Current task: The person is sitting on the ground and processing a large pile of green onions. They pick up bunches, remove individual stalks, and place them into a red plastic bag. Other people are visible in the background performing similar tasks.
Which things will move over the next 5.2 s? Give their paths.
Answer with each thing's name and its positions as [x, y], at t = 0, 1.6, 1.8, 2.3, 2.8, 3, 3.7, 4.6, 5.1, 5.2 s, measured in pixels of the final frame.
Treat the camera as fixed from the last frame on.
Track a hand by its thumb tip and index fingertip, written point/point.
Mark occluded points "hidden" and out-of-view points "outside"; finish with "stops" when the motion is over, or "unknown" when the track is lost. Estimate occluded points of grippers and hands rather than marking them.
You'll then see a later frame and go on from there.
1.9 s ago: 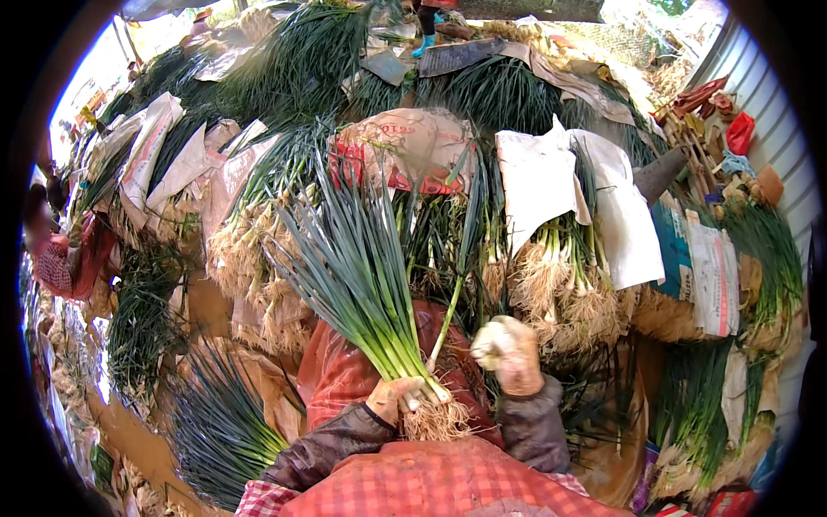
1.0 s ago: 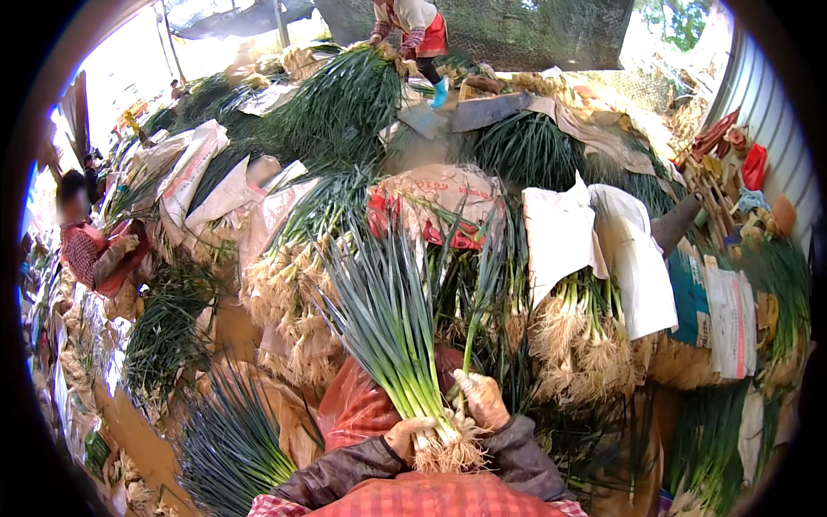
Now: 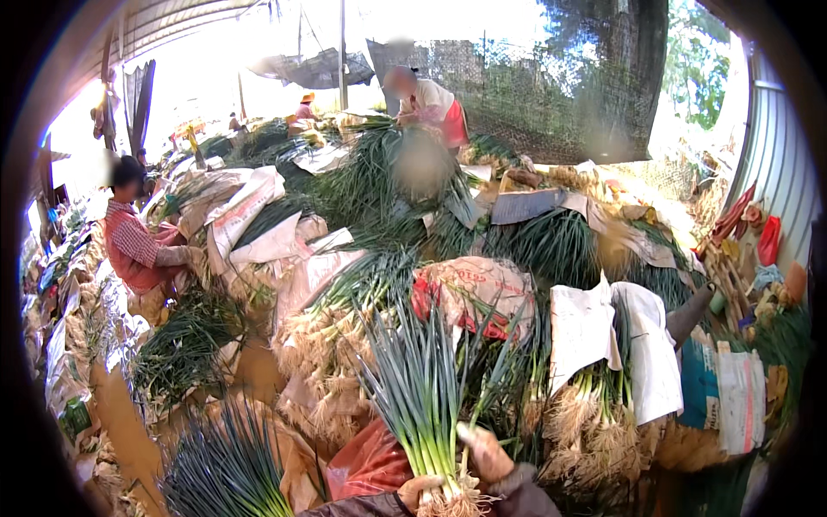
large bunch of green onions: [423, 414] [426, 409] [423, 405] [421, 405] [425, 414] [428, 416] [413, 406] [440, 423] [430, 429] [432, 425]
white woven sack: [581, 328] [581, 328] [581, 328] [581, 328] [581, 328] [581, 328] [575, 308] [513, 320] stops
single green onion: hidden hidden hidden hidden hidden hidden hidden [544, 392] [495, 432] [496, 434]
left hand: [438, 480]/[455, 478] [422, 478]/[451, 468] [419, 470]/[447, 459] [425, 477]/[448, 467] [419, 475]/[445, 465] [429, 475]/[454, 465] [409, 478]/[435, 463] [446, 483]/[472, 474] [445, 485]/[464, 468] [447, 489]/[469, 476]
right hand: [461, 439]/[455, 434] [537, 485]/[532, 486] [526, 469]/[526, 457] [478, 404]/[485, 385] outside outside [541, 337]/[542, 336] [551, 420]/[542, 424] [502, 465]/[495, 471] [505, 450]/[489, 458]

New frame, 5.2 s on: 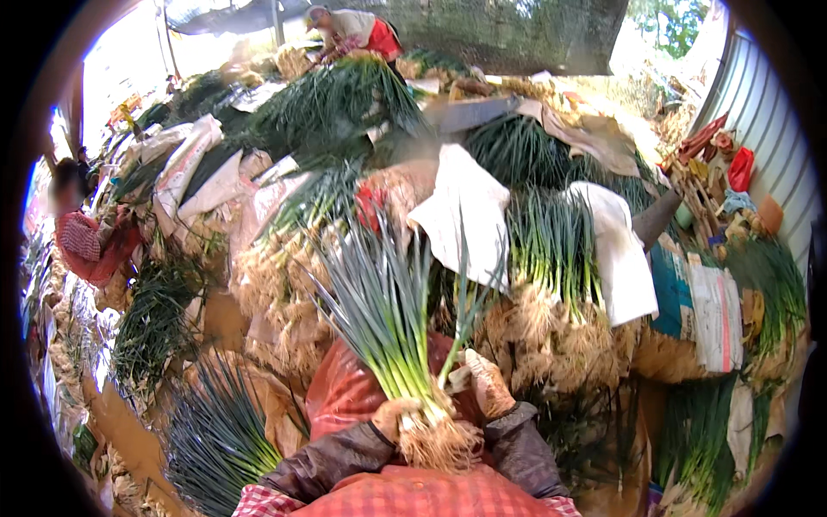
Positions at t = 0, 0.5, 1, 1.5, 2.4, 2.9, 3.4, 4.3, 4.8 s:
single green onion: [459, 339] [429, 318] hidden hidden hidden hidden hidden hidden hidden
single green onion: hidden hidden hidden hidden [490, 311] [460, 334] [449, 333] hidden hidden
single green onion: hidden hidden hidden hidden hidden [548, 306] [548, 306] [543, 312] [477, 326]
left hand: [415, 406]/[436, 388] [413, 402]/[435, 396] [400, 404]/[431, 383] [404, 398]/[431, 389] [403, 392]/[433, 387] [409, 394]/[437, 387] [401, 403]/[430, 400] [402, 393]/[438, 385] [403, 392]/[426, 391]
right hand: [471, 356]/[456, 367] [434, 340]/[423, 342] [501, 281]/[522, 267] [537, 296]/[574, 284] [474, 368]/[460, 367] [457, 389]/[454, 378] [457, 368]/[453, 368] [522, 368]/[531, 363] [456, 355]/[446, 363]

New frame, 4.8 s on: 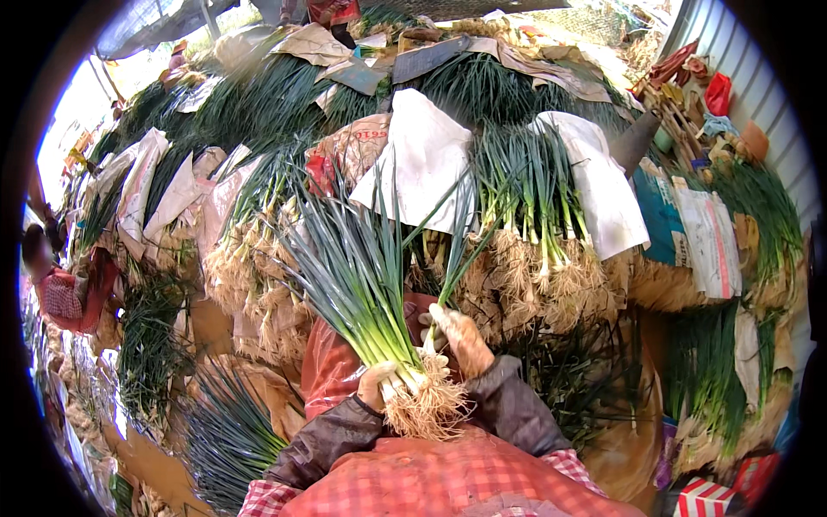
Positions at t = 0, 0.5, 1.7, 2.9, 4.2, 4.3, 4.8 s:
single green onion: [450, 282] [453, 288] [415, 288] hidden hidden hidden hidden
small clump of green onions: hidden hidden hidden [523, 196] [471, 251] [459, 272] [446, 285]
left hand: [387, 364]/[412, 358] [388, 367]/[417, 358] [378, 376]/[410, 360] [384, 369]/[423, 353] [388, 359]/[425, 345] [390, 359]/[419, 349] [396, 360]/[417, 350]
right hand: [435, 316]/[427, 325] [452, 304]/[447, 312] [415, 335]/[410, 333] [549, 224]/[557, 211] [480, 286]/[471, 288] [462, 310]/[448, 310] [453, 337]/[449, 338]

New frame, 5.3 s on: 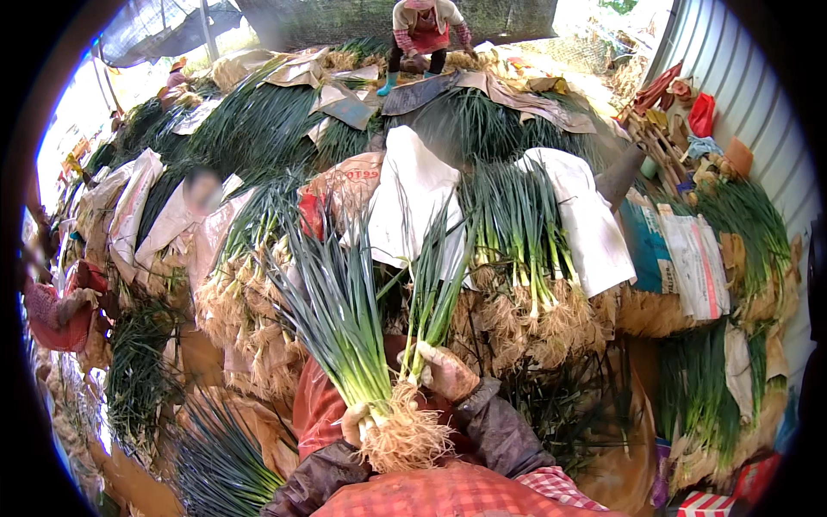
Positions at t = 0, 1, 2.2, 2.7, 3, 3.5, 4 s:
small clump of green onions: [426, 317] [434, 337] [435, 328] [416, 324] stops
left hand: [363, 403]/[386, 394] [380, 405]/[402, 397] [363, 413]/[388, 399] [365, 408]/[385, 405] [352, 406]/[380, 389] [370, 406]/[388, 399] [355, 404]/[393, 384]
right hand: [429, 345]/[406, 355] [438, 381]/[431, 377] [422, 375]/[411, 369] [417, 373]/[410, 364] [484, 381]/[476, 393] [429, 381]/[423, 366] [456, 431]/[450, 429]

